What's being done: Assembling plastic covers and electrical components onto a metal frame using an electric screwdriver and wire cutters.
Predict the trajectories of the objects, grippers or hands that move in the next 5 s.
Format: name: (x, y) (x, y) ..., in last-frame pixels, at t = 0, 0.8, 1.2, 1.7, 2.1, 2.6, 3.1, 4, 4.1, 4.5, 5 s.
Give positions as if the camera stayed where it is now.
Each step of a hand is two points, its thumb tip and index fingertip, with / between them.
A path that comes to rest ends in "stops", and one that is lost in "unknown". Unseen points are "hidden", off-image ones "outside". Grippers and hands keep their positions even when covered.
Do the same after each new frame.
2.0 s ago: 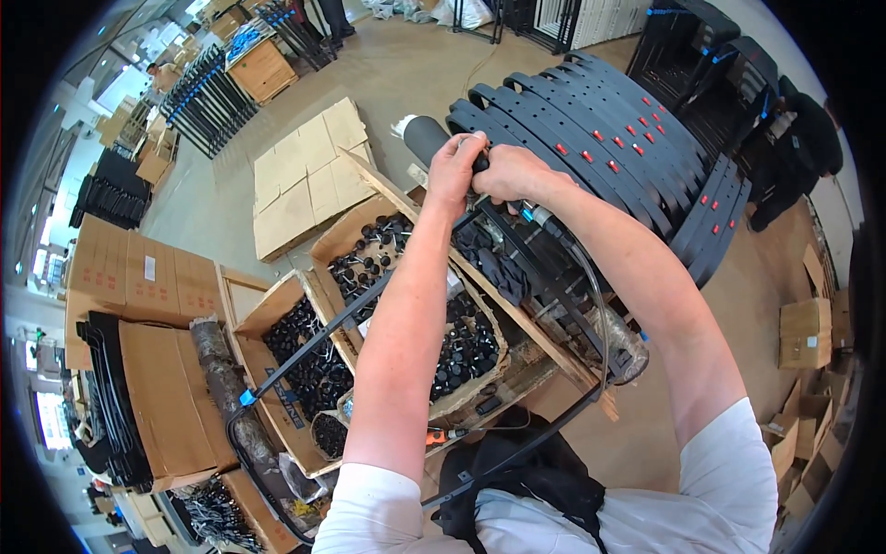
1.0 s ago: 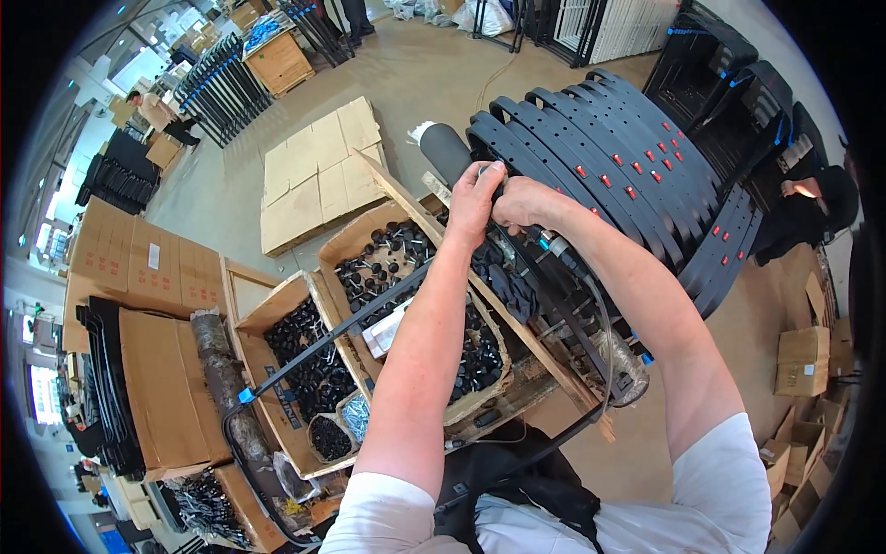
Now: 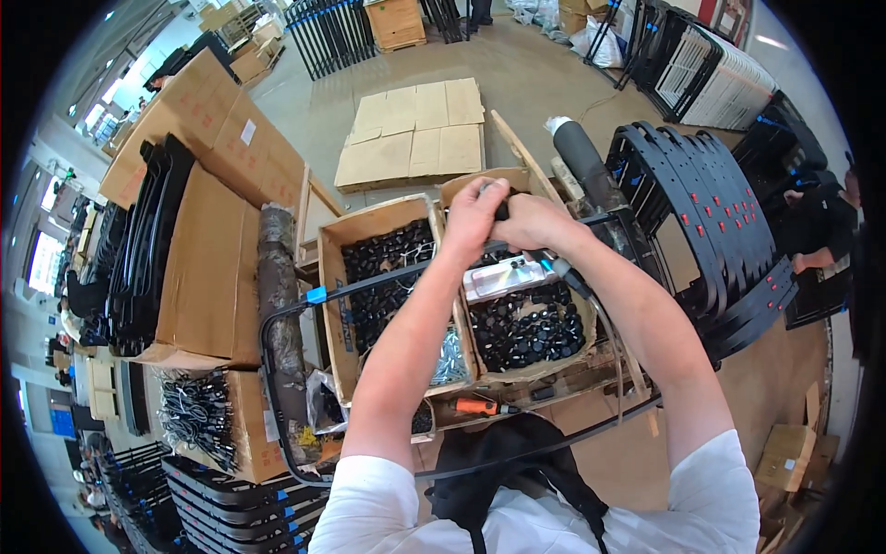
black pistol-grip power screwdriver: (521, 230) (481, 240) (478, 240) (482, 233) (520, 297) (537, 484) (534, 484) (532, 486) (534, 483) (537, 479) (419, 426)
left hand: (503, 181)/(507, 189) (465, 201)/(471, 204) (465, 201)/(471, 205) (471, 199)/(478, 201) (512, 263)/(513, 260) (548, 472)/(550, 463) (542, 470)/(543, 462) (535, 475)/(536, 466) (537, 475)/(537, 466) (541, 473)/(543, 464) (401, 395)/(427, 405)
right hand: (499, 234)/(515, 244) (464, 246)/(484, 256) (463, 250)/(480, 254) (475, 250)/(478, 251) (500, 304)/(516, 297) (522, 494)/(542, 484) (527, 489)/(547, 479) (519, 496)/(535, 483) (526, 492)/(540, 480) (525, 486)/(537, 467) (427, 449)/(423, 416)

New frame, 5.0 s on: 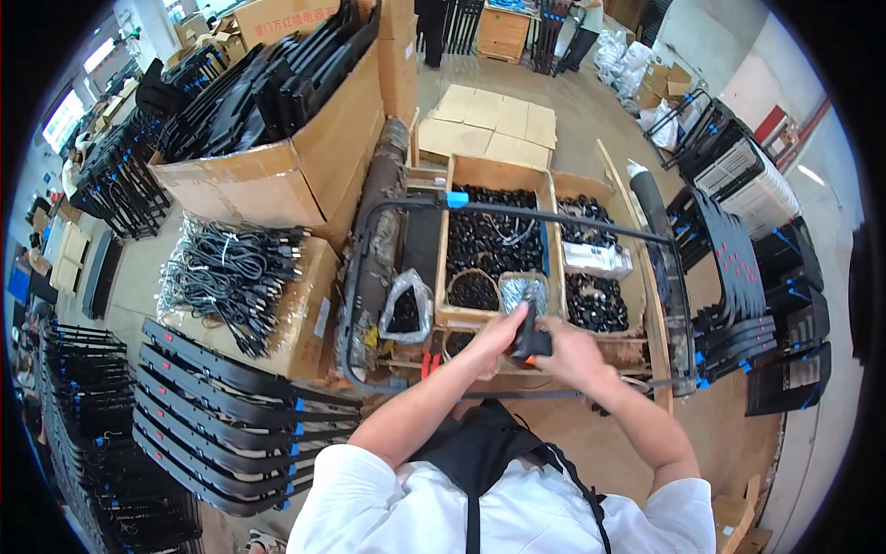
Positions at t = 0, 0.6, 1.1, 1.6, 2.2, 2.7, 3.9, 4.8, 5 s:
black pistol-grip power screwdriver: (530, 337) (447, 281) (447, 277) (450, 271) (450, 269) (447, 273) (461, 277) (465, 268) (465, 267)
left hand: (523, 302)/(530, 324) (445, 251)/(437, 267) (445, 249)/(438, 264) (447, 245)/(429, 256) (448, 242)/(428, 253) (448, 248)/(423, 257) (465, 255)/(440, 260) (467, 247)/(441, 249) (468, 247)/(442, 248)
right hand: (538, 357)/(546, 322) (450, 299)/(457, 267) (452, 293)/(459, 264) (449, 291)/(459, 254) (448, 287)/(454, 266) (446, 294)/(453, 269) (468, 297)/(474, 268) (470, 284)/(475, 256) (468, 283)/(470, 259)

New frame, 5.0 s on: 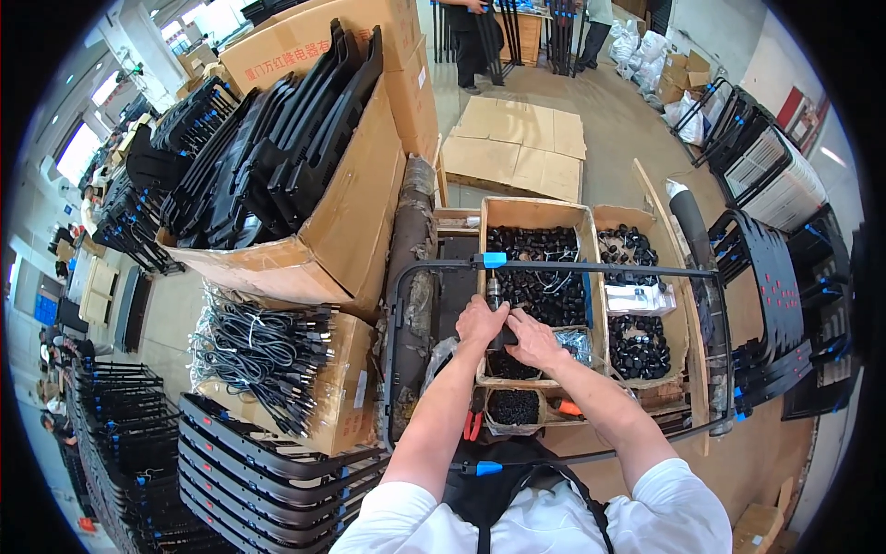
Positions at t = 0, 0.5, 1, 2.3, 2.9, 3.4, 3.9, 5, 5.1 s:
black pistol-grip power screwdriver: (504, 328) (503, 336) (505, 352) (474, 514) (470, 505) (483, 497) (484, 502) (488, 514) (489, 514)
left hand: (506, 306)/(479, 306) (509, 310)/(481, 310) (510, 325)/(483, 325) (470, 489)/(470, 492) (467, 482)/(463, 485) (482, 475)/(475, 472) (485, 485)/(477, 481) (487, 488)/(483, 491) (488, 488)/(484, 491)
right hand: (508, 346)/(509, 320) (510, 355)/(509, 327) (513, 370)/(512, 341) (481, 529)/(485, 503) (478, 523)/(482, 496) (487, 514)/(485, 492) (487, 519)/(484, 496) (492, 526)/(500, 500) (492, 527)/(501, 500)

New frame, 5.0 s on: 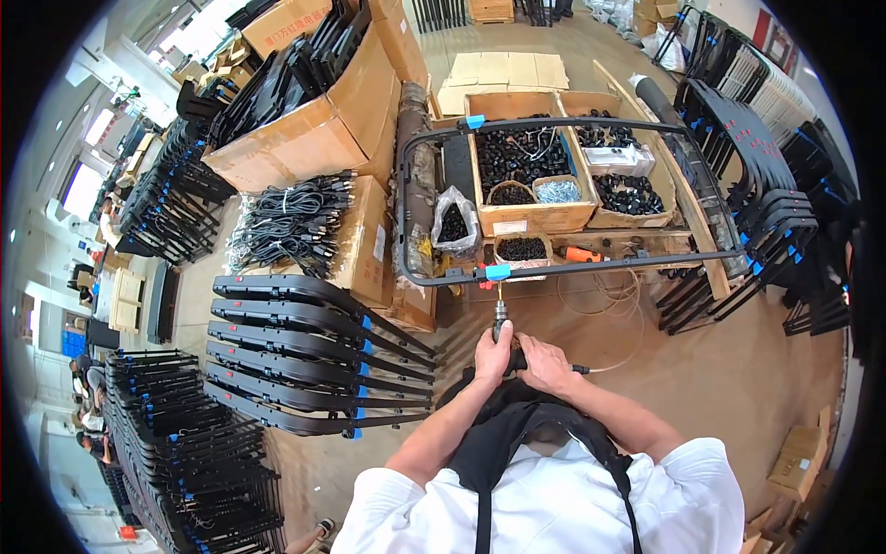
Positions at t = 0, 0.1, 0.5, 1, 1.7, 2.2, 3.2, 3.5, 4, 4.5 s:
black pistol-grip power screwdriver: (514, 356) (514, 355) (519, 351) (517, 346) (516, 353) (552, 359) (670, 251) (678, 250) stops
black round screw-in foot: hidden hidden hidden hidden hidden hidden hidden (606, 207) (638, 145) (673, 123)
left hand: (507, 322)/(506, 337) (508, 321)/(507, 336) (511, 319)/(505, 329) (510, 315)/(501, 325) (512, 325)/(505, 337) (526, 358)/(523, 364) (604, 225)/(605, 217) (609, 212)/(606, 206) (639, 144)/(636, 146) (676, 123)/(672, 120)
right hand: (520, 372)/(523, 336) (520, 372)/(523, 335) (525, 368)/(526, 327) (523, 364)/(521, 330) (527, 370)/(523, 348) (553, 385)/(565, 366) (658, 271)/(670, 259) (673, 315)/(673, 311) (604, 220)/(605, 222) (665, 215)/(659, 210)

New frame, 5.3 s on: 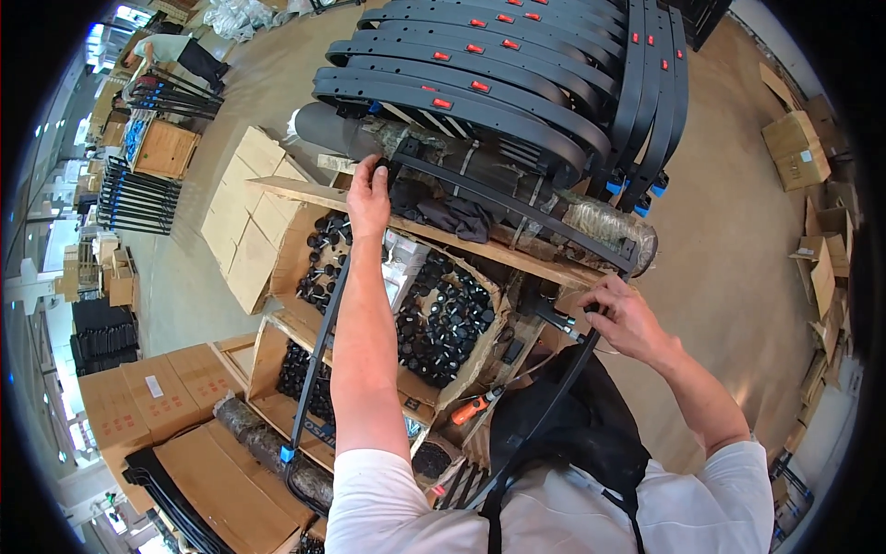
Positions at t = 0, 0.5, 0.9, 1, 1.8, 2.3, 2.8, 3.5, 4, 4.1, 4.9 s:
black round screw-in foot: (592, 307) (623, 268) (635, 280) (633, 281) (631, 267) (631, 278) stops
left hand: (381, 167)/(377, 155) (374, 165)/(371, 148) (382, 163)/(383, 151) (376, 162)/(378, 151) (385, 162)/(383, 148) (385, 160)/(383, 150) (379, 164)/(379, 154) (378, 164)/(372, 145) (328, 184)/(303, 187) (291, 200)/(272, 210) (389, 165)/(350, 146)
right hand: (593, 319)/(584, 306) (625, 283)/(620, 259) (640, 292)/(633, 275) (638, 293)/(630, 277) (626, 277)/(638, 261) (627, 294)/(648, 279) (649, 293)/(649, 282) (637, 292)/(646, 276) (627, 280)/(648, 276) stops

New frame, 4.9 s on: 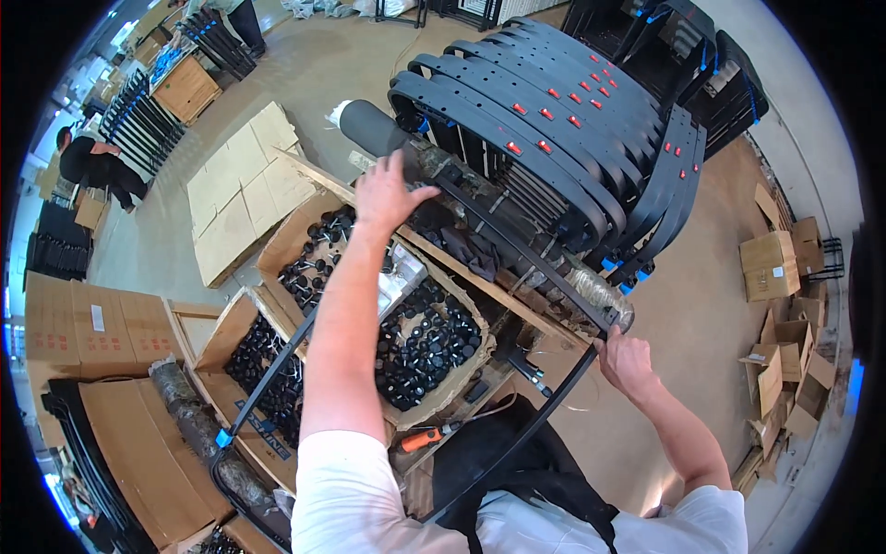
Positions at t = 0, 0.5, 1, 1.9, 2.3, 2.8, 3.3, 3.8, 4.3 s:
black round screw-in foot: hidden hidden hidden (302, 245) (373, 393) (356, 466) (374, 501) (395, 515) (455, 497)
black round screw-in foot: hidden hidden hidden hidden (386, 385) (300, 338) (286, 326) stops
left hand: (426, 186)/(398, 155) (443, 186)/(425, 187) (323, 225)/(321, 223) (312, 249)/(302, 237) (380, 385)/(374, 374) (351, 466)/(359, 452) (376, 505)/(376, 493) (399, 516)/(391, 504) (463, 504)/(451, 490)
right hand: (600, 344)/(617, 343) (602, 347)/(618, 339) (602, 339)/(617, 336) (599, 336)/(614, 323) (388, 404)/(378, 381) (312, 347)/(298, 335) (290, 335)/(283, 321) (287, 333)/(297, 308) (262, 335)/(275, 312)

